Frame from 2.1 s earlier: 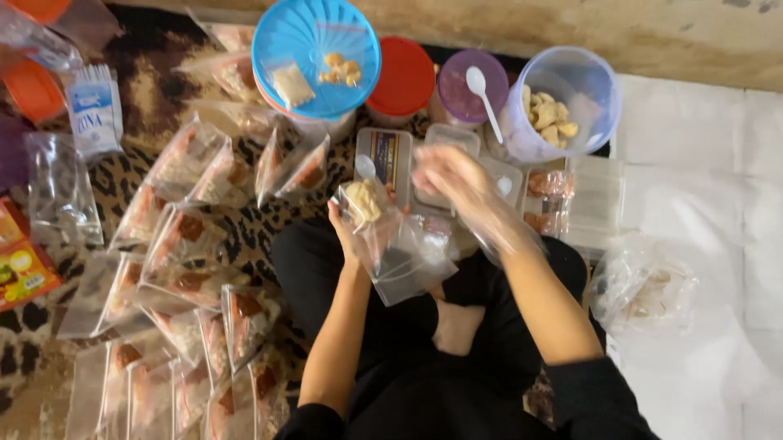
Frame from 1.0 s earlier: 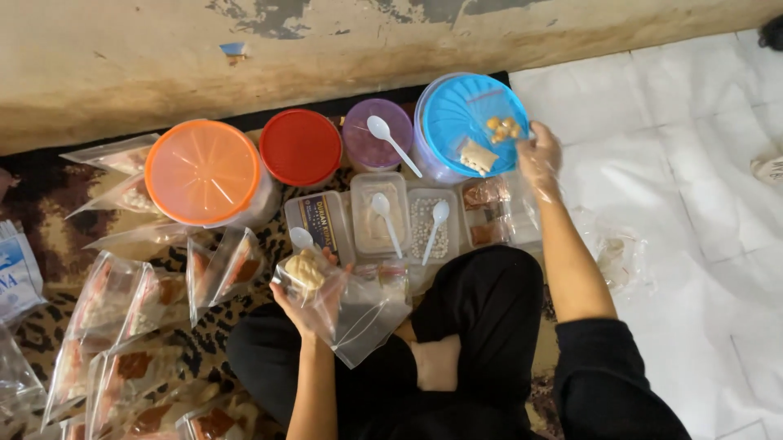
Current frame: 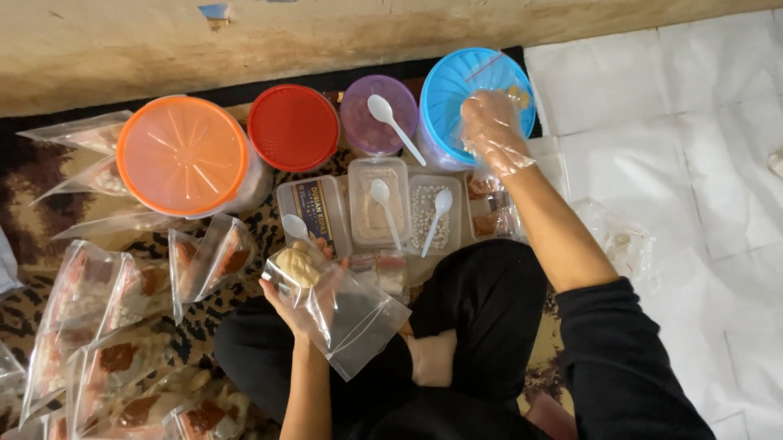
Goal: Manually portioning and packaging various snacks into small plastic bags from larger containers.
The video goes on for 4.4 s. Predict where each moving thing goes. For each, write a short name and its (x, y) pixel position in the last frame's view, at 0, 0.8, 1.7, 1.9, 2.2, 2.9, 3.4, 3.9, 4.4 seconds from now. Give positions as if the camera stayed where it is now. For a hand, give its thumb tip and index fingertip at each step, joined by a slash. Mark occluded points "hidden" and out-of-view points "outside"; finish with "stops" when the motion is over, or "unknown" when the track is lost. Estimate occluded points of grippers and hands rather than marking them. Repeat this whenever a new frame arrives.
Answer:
clear zip bag of snacks: (330, 299) (319, 299) (318, 302) (319, 301) (321, 296) (311, 295) (299, 292) (300, 290) (288, 299)
small sachet of white balls and powder: hidden (449, 197) (424, 208) (427, 206) (435, 208) (481, 116) stops
white plastic spoon: (438, 215) (438, 215) (438, 215) (438, 215) (422, 242) (444, 225) stops
left hand: (258, 277)/(299, 242) (242, 296)/(283, 254) (243, 291)/(287, 254) (244, 286)/(289, 249) (248, 281)/(291, 246) (238, 292)/(288, 248) (242, 290)/(285, 250) (237, 285)/(282, 250) (250, 273)/(283, 256)
right hand: (475, 124)/(478, 125) (400, 260)/(393, 252) (421, 239)/(421, 210) (419, 229)/(427, 212) (427, 220)/(431, 212) (443, 149)/(460, 124) (311, 342)/(310, 329) (330, 341)/(331, 334) (289, 380)/(249, 346)

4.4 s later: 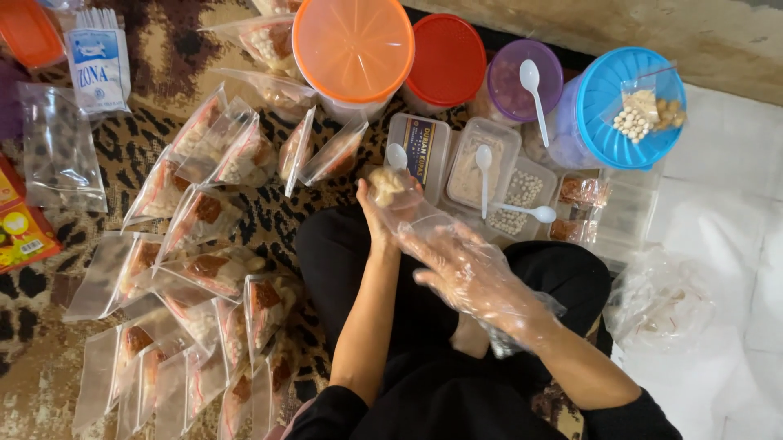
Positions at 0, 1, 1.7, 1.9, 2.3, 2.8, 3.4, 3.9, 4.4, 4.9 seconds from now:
round red lid: (444, 60) (447, 50) (354, 36) stops
white plastic spoon: (535, 95) (535, 95) (535, 95) (535, 95) (520, 80) (455, 80) (437, 71) (423, 64) (428, 60) (432, 56)
left hand: (361, 177)/(393, 175) (358, 170)/(391, 172) (361, 171)/(398, 163) (360, 172)/(395, 163) (357, 173)/(390, 173) (354, 171)/(386, 166) (358, 167)/(390, 153) (358, 169)/(388, 160) stops
right hand: (411, 278)/(394, 230) (466, 73)/(453, 66) (406, 64)/(361, 40) (400, 66)/(399, 15) (528, 99)/(530, 85) (467, 63)/(471, 80) (480, 28)/(489, 40) (412, 48)/(427, 66) (453, 48)/(453, 59) (463, 55)/(461, 59)

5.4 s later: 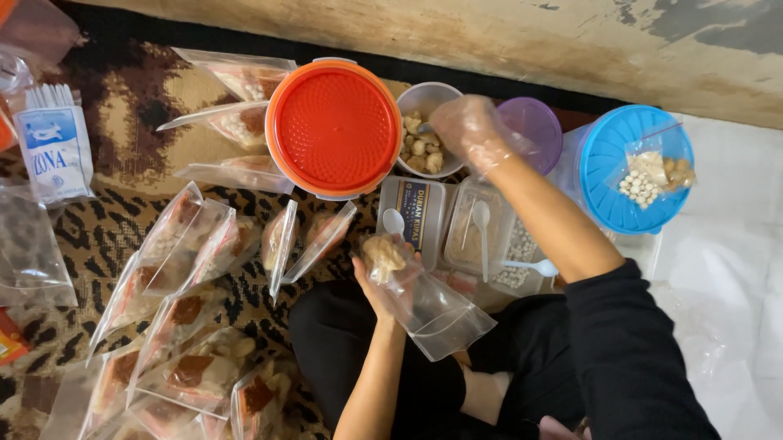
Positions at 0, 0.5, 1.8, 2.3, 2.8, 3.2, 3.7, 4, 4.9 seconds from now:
white plastic spoon: (426, 127) hidden (488, 189) (493, 364) (524, 336) (469, 215) (425, 117) hidden hidden
small round fried snack: hidden hidden (465, 182) (467, 355) (400, 283) (408, 275) (418, 272) stops
left hand: (352, 257)/(384, 240) (353, 256)/(385, 238) (337, 267)/(379, 244) (342, 274)/(376, 262) (345, 278)/(378, 263) (343, 268)/(380, 241) (352, 263)/(386, 233) stops
right hand: (461, 110)/(459, 127) (415, 133)/(431, 140) (511, 187)/(500, 181) (521, 359)/(509, 355) (549, 337)/(528, 312) (451, 135)/(448, 143) (445, 112)/(450, 108) (436, 145)/(441, 141) (425, 143)/(436, 149)

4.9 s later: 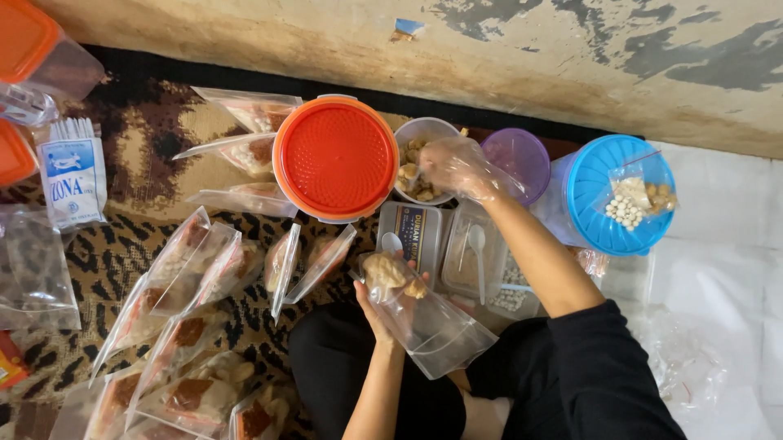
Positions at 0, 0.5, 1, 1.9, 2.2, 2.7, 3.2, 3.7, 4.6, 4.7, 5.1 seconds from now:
clear zip bag of snacks: (420, 313) (412, 312) (399, 309) (394, 323) (386, 319) (399, 319) (402, 319) (404, 316) (407, 313) stops
round red lid: (338, 156) (338, 156) (338, 156) (338, 156) (338, 156) (338, 156) (338, 156) (329, 157) (432, 163) (431, 156) (426, 160)
white plastic spoon: hidden (445, 163) (494, 308) (444, 367) (466, 391) (335, 158) (334, 138) (365, 205) (417, 217) (406, 209) (401, 214)
small round fried snack: (416, 288) (406, 291) (394, 294) hidden hidden hidden hidden hidden hidden hidden hidden
small round fried snack: hidden (430, 168) (479, 331) hidden hidden hidden hidden hidden hidden hidden hidden
left hand: (352, 282)/(386, 254) (339, 286)/(381, 263) (344, 297)/(373, 282) (333, 307)/(377, 273) (332, 300)/(371, 270) (341, 289)/(381, 268) (348, 284)/(384, 266) (350, 283)/(387, 261) (357, 280)/(390, 261) stops
right hand: (422, 169)/(432, 174) (463, 170)/(465, 171) (526, 342)/(519, 337) (492, 424)/(461, 408) (512, 436)/(494, 425) (331, 234)/(344, 158) (326, 191)/(335, 141) (373, 192)/(374, 182) (440, 210)/(434, 196) (425, 207)/(427, 190) (415, 225)/(416, 193)

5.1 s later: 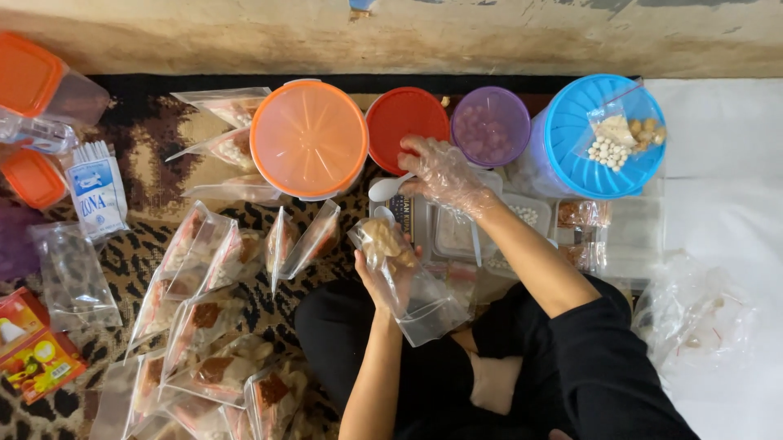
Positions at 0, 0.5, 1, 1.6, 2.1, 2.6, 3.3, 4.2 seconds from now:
white plastic spoon: (393, 186) (397, 108) (397, 126) (405, 126) stops
round translucent orange lid: (308, 139) (308, 139) (308, 139) (308, 139) (308, 139) (308, 139) (312, 134) (397, 75)
left hand: (353, 248)/(384, 225) (351, 250)/(383, 226) (343, 255)/(375, 228) (341, 259)/(375, 236) (347, 260)/(390, 234) (347, 255)/(389, 236) (350, 243)/(398, 232) (362, 252)/(396, 232)
right hand: (402, 193)/(397, 161) (417, 140)/(411, 104) (417, 153)/(413, 113) (426, 375)/(423, 354) (409, 350)/(412, 340) (395, 309)/(400, 296) (352, 167)/(340, 160) (404, 104)/(417, 98)

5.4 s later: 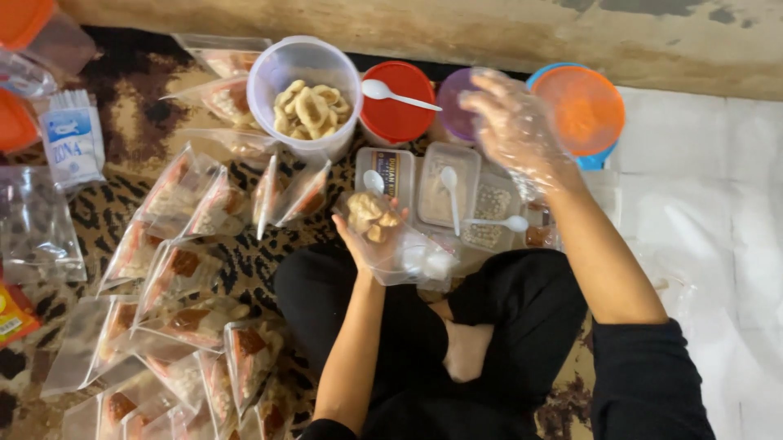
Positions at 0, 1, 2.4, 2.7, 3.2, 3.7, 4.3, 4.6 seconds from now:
clear zip bag of snacks: (389, 238) (400, 231) (391, 223) (387, 225) (402, 231) (404, 231) (392, 228) (383, 235)
pale ring-shaped cracker: hidden hidden hidden hidden hidden hidden (361, 100) (432, 243)
left hand: (333, 215)/(374, 195) (341, 205)/(379, 193) (334, 182)/(383, 183) (335, 183)/(384, 186) (342, 200)/(391, 190) (345, 204)/(388, 190) (334, 205)/(368, 191) (334, 210)/(368, 197)
right hand: (487, 117)/(465, 103) (289, 105)/(288, 97) (305, 113)/(308, 105) (303, 101)/(299, 96) (299, 89)/(302, 99) (300, 96)/(305, 104) (376, 112)/(373, 102) (445, 255)/(444, 244)

